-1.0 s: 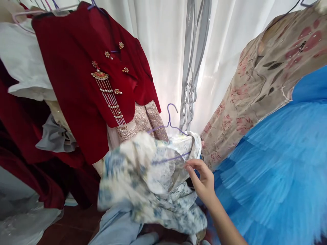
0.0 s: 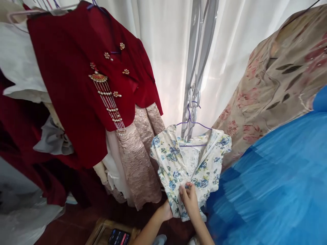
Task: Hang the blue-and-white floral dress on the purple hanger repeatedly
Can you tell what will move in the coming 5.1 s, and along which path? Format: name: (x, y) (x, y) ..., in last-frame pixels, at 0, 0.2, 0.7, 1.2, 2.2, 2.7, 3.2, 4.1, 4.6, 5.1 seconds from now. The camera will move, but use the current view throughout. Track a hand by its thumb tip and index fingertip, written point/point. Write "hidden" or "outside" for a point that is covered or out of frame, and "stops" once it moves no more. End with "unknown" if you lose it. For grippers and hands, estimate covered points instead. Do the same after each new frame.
blue-and-white floral dress: (188, 171) (187, 174) (178, 174) (182, 159) (185, 166) (189, 158) (186, 162) (176, 191) (164, 153) (175, 149)
left hand: (182, 191)/(187, 193) (180, 204)/(181, 204) (159, 194)/(158, 190) (179, 191)/(178, 196) (195, 129)/(194, 135) (182, 120)/(181, 122) (159, 135)/(159, 142) (159, 161)/(155, 165) (134, 119)/(137, 120) (155, 107)/(158, 98)
right hand: (182, 186)/(185, 185) (184, 181)/(188, 182) (176, 187)/(180, 197) (181, 159)/(183, 168) (192, 133)/(192, 138) (180, 171)/(181, 176) (159, 170)/(164, 158) (224, 157)/(221, 158) (195, 133)/(190, 135) (205, 136)/(207, 134)

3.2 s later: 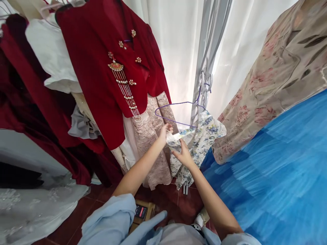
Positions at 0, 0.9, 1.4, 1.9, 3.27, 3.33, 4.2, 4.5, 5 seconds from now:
blue-and-white floral dress: (197, 144) (190, 167) (176, 136) (186, 132) hidden hidden (193, 148) (193, 154) (192, 148)
purple wire hanger: (188, 113) (188, 113) (188, 113) (188, 113) hidden hidden (203, 113) stops
left hand: (171, 121)/(171, 127) (173, 142)/(169, 146) (147, 106)/(150, 107) (166, 94)/(168, 85) unknown
right hand: (172, 151)/(176, 141) (234, 138)/(231, 139) (205, 117)/(200, 120) (216, 119)/(218, 117) (184, 195)/(176, 186) (184, 195)/(176, 186) (196, 160)/(197, 161) (192, 163)/(196, 169) (198, 139)/(198, 145)

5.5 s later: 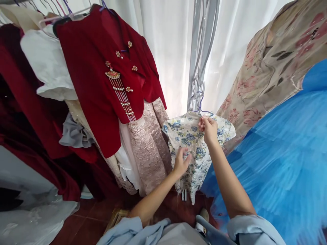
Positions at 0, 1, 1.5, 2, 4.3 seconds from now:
left hand: (190, 154)/(190, 150) (207, 123)/(202, 124) (198, 112)/(195, 113) (171, 125)/(171, 133) (180, 114)/(178, 112)
right hand: (202, 115)/(201, 121) (201, 123)/(201, 128) (194, 154)/(195, 159) (179, 154)/(182, 147) unknown

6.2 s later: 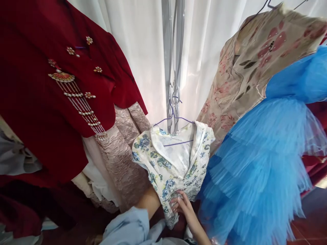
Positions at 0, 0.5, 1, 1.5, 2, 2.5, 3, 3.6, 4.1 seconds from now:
blue-and-white floral dress: (173, 170) (167, 167) (166, 170) (174, 157) (173, 154) (175, 163) (176, 154) (177, 152) (178, 159)
right hand: (178, 197)/(176, 192) (173, 177)/(181, 171) (172, 175)/(173, 178) (172, 185)/(175, 188) (173, 123)/(173, 124) (177, 128)/(178, 130) (178, 129)/(178, 132) (173, 166)/(175, 170) (158, 175)/(159, 170)

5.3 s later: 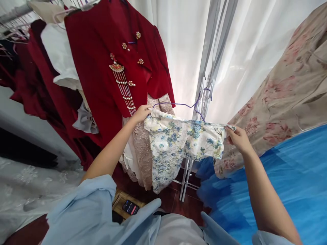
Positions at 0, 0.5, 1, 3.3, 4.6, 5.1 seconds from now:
blue-and-white floral dress: (176, 143) (175, 140) (188, 152) hidden (191, 160) (184, 159)
purple wire hanger: (188, 113) (188, 113) (188, 113) hidden (198, 121) (198, 121)
left hand: (150, 113)/(150, 113) (152, 91)/(153, 100) (173, 106)/(177, 102) unknown
right hand: (224, 127)/(225, 131) (214, 127)/(214, 131) (225, 131)/(224, 127) unknown

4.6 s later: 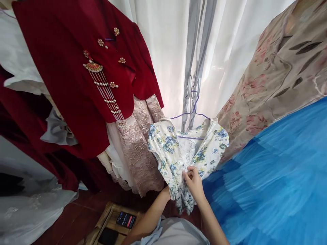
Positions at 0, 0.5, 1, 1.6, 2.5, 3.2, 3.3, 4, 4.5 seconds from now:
blue-and-white floral dress: (185, 160) (178, 160) (184, 155) (184, 150) (183, 150) (187, 146) (182, 147) (183, 203) (203, 187)
right hand: (184, 172)/(187, 171) (175, 176)/(179, 184) (173, 181)/(174, 190) (187, 128)/(186, 133) (191, 125)/(192, 132) (180, 163)/(182, 169) (180, 165)/(181, 169) (187, 188)/(187, 188) (227, 173)/(231, 177)

